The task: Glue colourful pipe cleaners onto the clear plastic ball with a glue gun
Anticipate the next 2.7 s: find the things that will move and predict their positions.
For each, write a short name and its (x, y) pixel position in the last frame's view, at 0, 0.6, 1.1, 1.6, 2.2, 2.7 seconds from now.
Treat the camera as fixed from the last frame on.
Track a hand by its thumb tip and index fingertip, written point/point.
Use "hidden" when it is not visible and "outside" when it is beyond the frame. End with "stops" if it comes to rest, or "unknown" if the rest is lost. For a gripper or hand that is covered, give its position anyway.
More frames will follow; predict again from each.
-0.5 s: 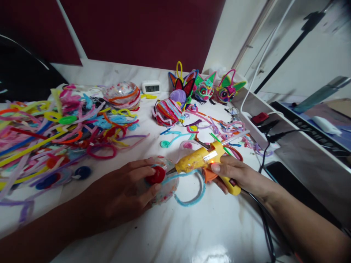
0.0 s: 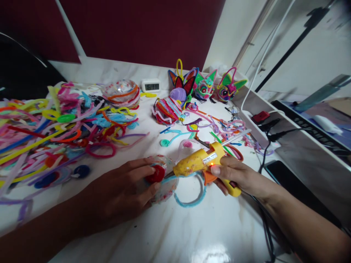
right hand: (207, 168)/(221, 189) (207, 162)/(213, 182) (206, 163)/(211, 183) (207, 166)/(215, 186) (207, 164)/(212, 184) (206, 162)/(210, 182)

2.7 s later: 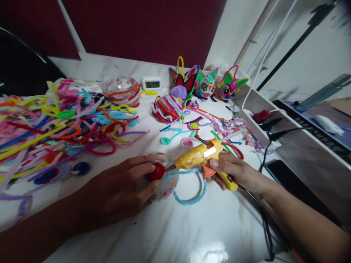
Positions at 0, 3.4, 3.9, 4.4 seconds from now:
right hand: (207, 160)/(210, 180) (206, 169)/(221, 192) (207, 165)/(216, 184) (207, 165)/(216, 186)

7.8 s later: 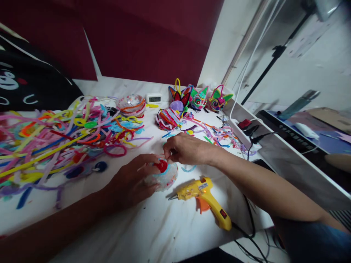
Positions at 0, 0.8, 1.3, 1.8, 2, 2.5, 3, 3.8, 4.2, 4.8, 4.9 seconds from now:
clear plastic ball with red centre: (163, 172) (154, 171) (154, 171) (155, 172) (155, 171) (154, 171) (154, 170) (154, 171) (154, 174) stops
left hand: (156, 183)/(161, 173) (149, 181)/(157, 159) (156, 175)/(157, 159) (153, 170)/(156, 161) (154, 171)/(153, 157) (153, 180)/(150, 158) (151, 183)/(152, 155) (155, 185)/(155, 160) (150, 187)/(157, 159) (145, 184)/(162, 173) (146, 184)/(162, 173)
right hand: (171, 159)/(166, 161) (162, 166)/(161, 166) (164, 163)/(161, 164) (164, 161)/(160, 162) (164, 161)/(161, 163) (162, 162)/(162, 162) (164, 161)/(163, 161) (163, 163)/(164, 163) (163, 168)/(164, 166) (165, 165)/(163, 165) (165, 165)/(164, 165)

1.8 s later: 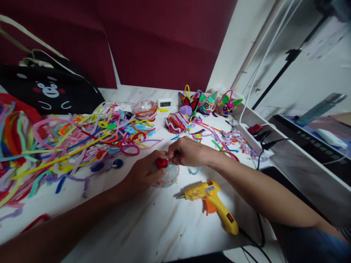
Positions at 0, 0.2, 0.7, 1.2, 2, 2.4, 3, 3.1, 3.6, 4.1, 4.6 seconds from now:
left hand: (163, 169)/(166, 161) (164, 170)/(164, 157) (163, 178)/(160, 158) (161, 180)/(162, 155) (164, 183)/(165, 160) (160, 184)/(167, 159) (156, 181)/(171, 172) (157, 181)/(171, 172) (159, 183)/(170, 173) (160, 182)/(170, 173) (159, 178)/(169, 171)
right hand: (173, 161)/(169, 162) (173, 161)/(170, 163) (172, 162)/(171, 162) (173, 161)/(172, 161) (173, 164)/(173, 163) (172, 168)/(173, 166) (174, 165)/(173, 165) (174, 165)/(173, 165) (175, 164)/(175, 162) (214, 171)/(205, 170) (212, 205)/(214, 193)

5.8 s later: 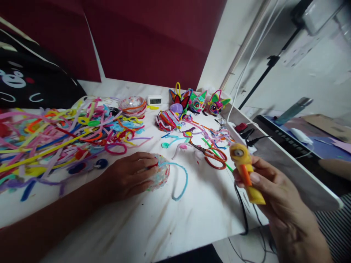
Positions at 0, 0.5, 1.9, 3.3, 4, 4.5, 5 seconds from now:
yellow hot glue gun: (243, 164) (212, 147) (192, 156) (188, 154) stops
right hand: (245, 173)/(243, 161) (203, 161)/(205, 160) (187, 164)/(187, 167) (184, 161)/(184, 166) (183, 155)/(184, 167) (183, 155)/(185, 167) (187, 157)/(187, 170)

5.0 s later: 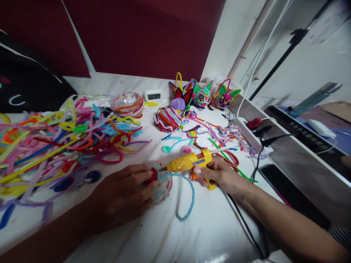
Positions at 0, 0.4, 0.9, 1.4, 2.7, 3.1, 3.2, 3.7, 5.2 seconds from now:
light blue pipe cleaner: (192, 187) (192, 187) (192, 187) (192, 187) (191, 189) (187, 191) stops
left hand: (148, 195)/(156, 188) (149, 194)/(156, 187) (149, 195)/(156, 188) (149, 197)/(156, 189) (149, 200)/(153, 188) (140, 197)/(150, 188) stops
right hand: (193, 170)/(194, 182) (196, 171)/(199, 185) (196, 173)/(196, 184) (195, 171)/(197, 182) (191, 169)/(193, 184) (191, 173)/(189, 189) (191, 171)/(189, 187) (188, 164)/(187, 180) (192, 172)/(192, 187)

